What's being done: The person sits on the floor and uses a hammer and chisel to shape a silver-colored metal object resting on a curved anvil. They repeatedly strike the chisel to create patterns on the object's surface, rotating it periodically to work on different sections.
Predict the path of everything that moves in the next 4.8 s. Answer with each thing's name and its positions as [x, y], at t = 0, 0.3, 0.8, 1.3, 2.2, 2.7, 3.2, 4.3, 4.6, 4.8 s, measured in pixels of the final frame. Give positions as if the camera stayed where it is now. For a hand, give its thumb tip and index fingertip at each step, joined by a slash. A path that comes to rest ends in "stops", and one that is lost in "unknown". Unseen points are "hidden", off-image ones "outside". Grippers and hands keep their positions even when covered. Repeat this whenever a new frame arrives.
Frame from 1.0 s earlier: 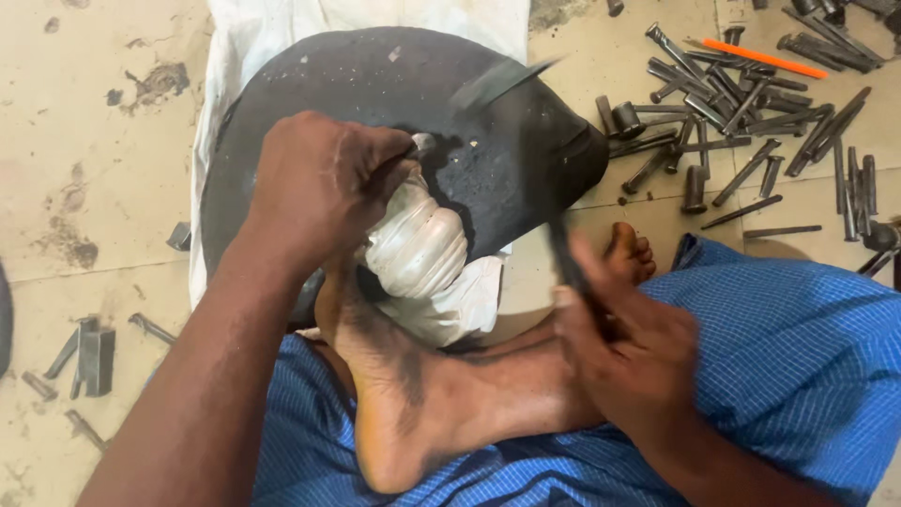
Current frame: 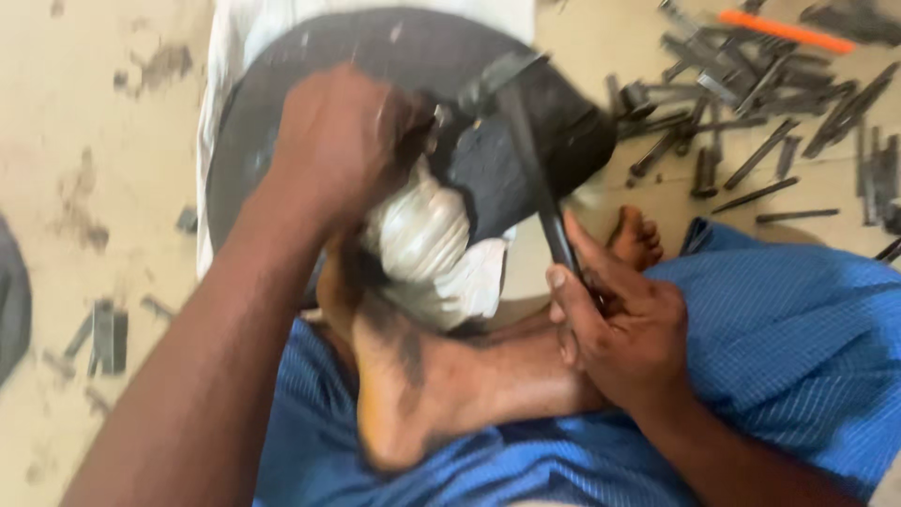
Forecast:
black-handled metal hammer: [542, 197] [558, 183] [524, 182] [478, 180] [517, 185] [475, 194] [468, 206] [475, 80] [478, 49] [484, 59]
small steel chisel: [438, 121] [427, 92] [330, 87] [295, 116] [384, 104] [304, 112] [338, 106] [242, 182] [263, 137] [253, 191]
embossed silver vessel: [418, 228] [416, 215] [402, 201] [385, 219] [410, 211] [394, 206] [401, 218] [388, 187] [394, 146] [393, 165]
left hand: [420, 140]/[418, 128] [407, 102]/[414, 78] [333, 91]/[325, 98] [294, 112]/[299, 116] [390, 125]/[382, 94] [317, 107]/[323, 115] [332, 84]/[348, 95] [256, 167]/[257, 167] [280, 133]/[271, 129] [275, 188]/[279, 187]
right hand: [562, 278]/[571, 219] [569, 275]/[576, 220] [485, 251]/[493, 223] [435, 267]/[455, 239] [488, 261]/[499, 218] [438, 251]/[458, 230] [437, 290]/[447, 261] [436, 190]/[460, 147] [448, 116]/[455, 107] [443, 126]/[448, 114]

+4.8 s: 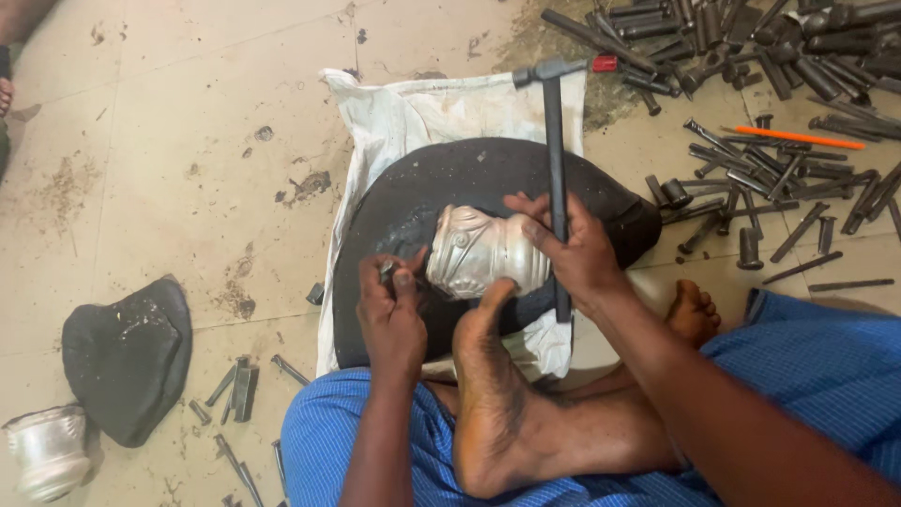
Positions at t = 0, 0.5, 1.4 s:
black-handled metal hammer: [556, 176] [536, 176] [630, 233]
small steel chisel: [387, 273] [347, 281] [463, 210]
left hand: [403, 271]/[404, 270] [361, 277]/[358, 263] [464, 219]/[470, 202]
right hand: [526, 222]/[530, 214] [524, 234]/[528, 226] [668, 315]/[658, 270]

